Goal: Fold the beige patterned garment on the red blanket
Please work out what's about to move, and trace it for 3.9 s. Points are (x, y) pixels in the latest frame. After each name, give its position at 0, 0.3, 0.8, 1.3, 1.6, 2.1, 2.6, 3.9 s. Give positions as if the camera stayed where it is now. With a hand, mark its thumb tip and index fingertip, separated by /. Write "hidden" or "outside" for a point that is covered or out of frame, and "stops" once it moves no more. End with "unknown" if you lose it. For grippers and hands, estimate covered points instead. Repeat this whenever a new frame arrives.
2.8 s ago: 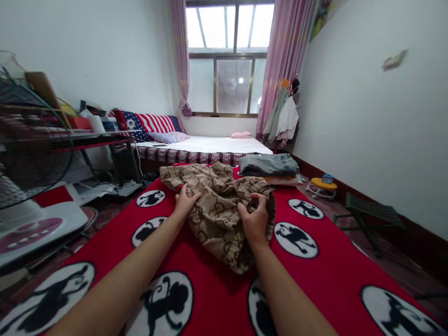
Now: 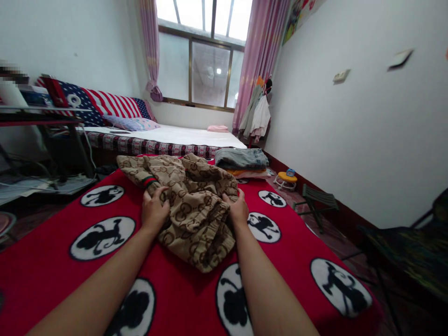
right hand: (224, 195)/(237, 188) (213, 202)/(225, 186) stops

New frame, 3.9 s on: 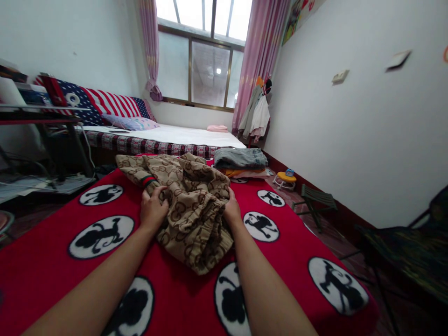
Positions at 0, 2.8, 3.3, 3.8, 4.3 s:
beige patterned jacket: (188, 203) (182, 231) (176, 229) (169, 226) (183, 212)
left hand: (166, 200)/(166, 187) (159, 199)/(153, 182) (136, 190)/(100, 179) (135, 193)/(131, 188) (153, 175)/(148, 155)
right hand: (213, 200)/(226, 186) (196, 195)/(205, 179) (197, 188)/(214, 173) (192, 189)/(189, 186) (200, 176)/(204, 164)

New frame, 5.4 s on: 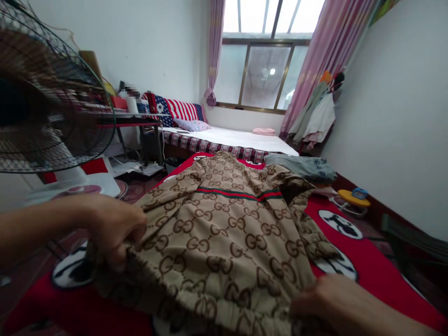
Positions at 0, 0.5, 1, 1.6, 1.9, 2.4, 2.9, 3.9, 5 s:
beige patterned jacket: (223, 233) (229, 234) (234, 234) (233, 229) (222, 226) (221, 221) (221, 219) (221, 221) (225, 221)
left hand: (130, 230)/(133, 228) (248, 220)/(245, 202) (258, 239)/(260, 215) (235, 205)/(233, 192) (200, 180)/(194, 179) (222, 188)/(219, 182) (221, 188)/(219, 182) (224, 188)/(220, 182) (226, 189)/(225, 183)
right hand: (321, 304)/(313, 310) (276, 206)/(293, 191) (304, 212)/(303, 207) (253, 203)/(257, 198) (253, 204)/(256, 198) (253, 205)/(255, 199) (253, 205)/(255, 199) (257, 200)/(260, 192) (240, 198)/(244, 182)

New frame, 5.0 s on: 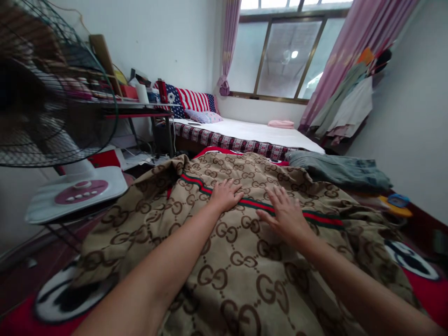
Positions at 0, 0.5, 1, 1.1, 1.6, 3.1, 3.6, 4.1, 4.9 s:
beige patterned jacket: (242, 233) (246, 241) (243, 243) (241, 243) (269, 268) (279, 243) (275, 227) (278, 223) (278, 240)
left hand: (243, 193)/(241, 185) (234, 207)/(233, 195) (141, 158)/(132, 172) (145, 138)/(135, 153) (259, 246)/(288, 221) (256, 209)/(247, 193) (257, 209)/(249, 194) (259, 213)/(254, 196) (256, 209)/(252, 196)
right hand: (261, 207)/(266, 187) (258, 232)/(261, 216) (272, 231)/(263, 220) (271, 235)/(260, 224) (271, 236)/(261, 230) (309, 206)/(308, 198) (257, 161)/(266, 156) (262, 172)/(261, 170) (245, 179)/(239, 177)

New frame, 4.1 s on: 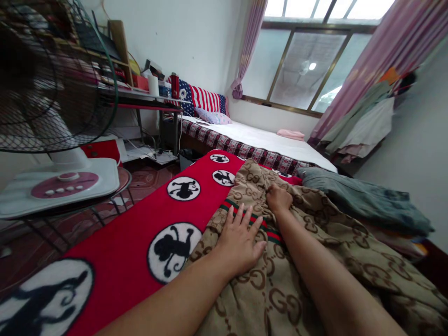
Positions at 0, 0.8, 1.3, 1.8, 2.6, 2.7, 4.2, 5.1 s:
beige patterned jacket: (287, 257) (288, 283) (303, 325) (292, 323) (290, 304) (290, 304) (297, 295) (280, 271)
left hand: (267, 243)/(263, 218) (264, 237)/(260, 218) (259, 234)/(255, 217) (253, 225)/(248, 209) (256, 236)/(257, 220) (255, 236)/(257, 221) (256, 188)/(256, 183) (239, 165)/(237, 161)
right hand: (272, 188)/(271, 186) (254, 197)/(247, 192) outside outside unknown

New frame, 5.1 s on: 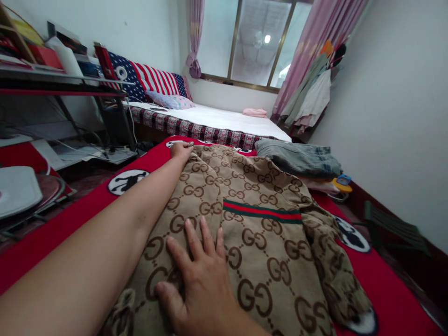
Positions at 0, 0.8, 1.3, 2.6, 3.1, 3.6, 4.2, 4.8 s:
beige patterned jacket: (234, 233) (236, 241) (231, 285) (231, 252) (226, 250) (222, 265) (214, 268) (206, 270)
left hand: (193, 147)/(192, 144) (200, 170)/(202, 157) outside (212, 200)/(208, 184) (212, 201)/(209, 186) (212, 202)/(218, 182) (206, 204)/(217, 181) (205, 188)/(217, 186)
right hand: (156, 295)/(165, 243) (165, 276)/(169, 237) (186, 275)/(174, 273) (183, 280)/(171, 277) (319, 255)/(330, 227) (384, 110)/(384, 102) (309, 318)/(306, 271) outside/(297, 296)

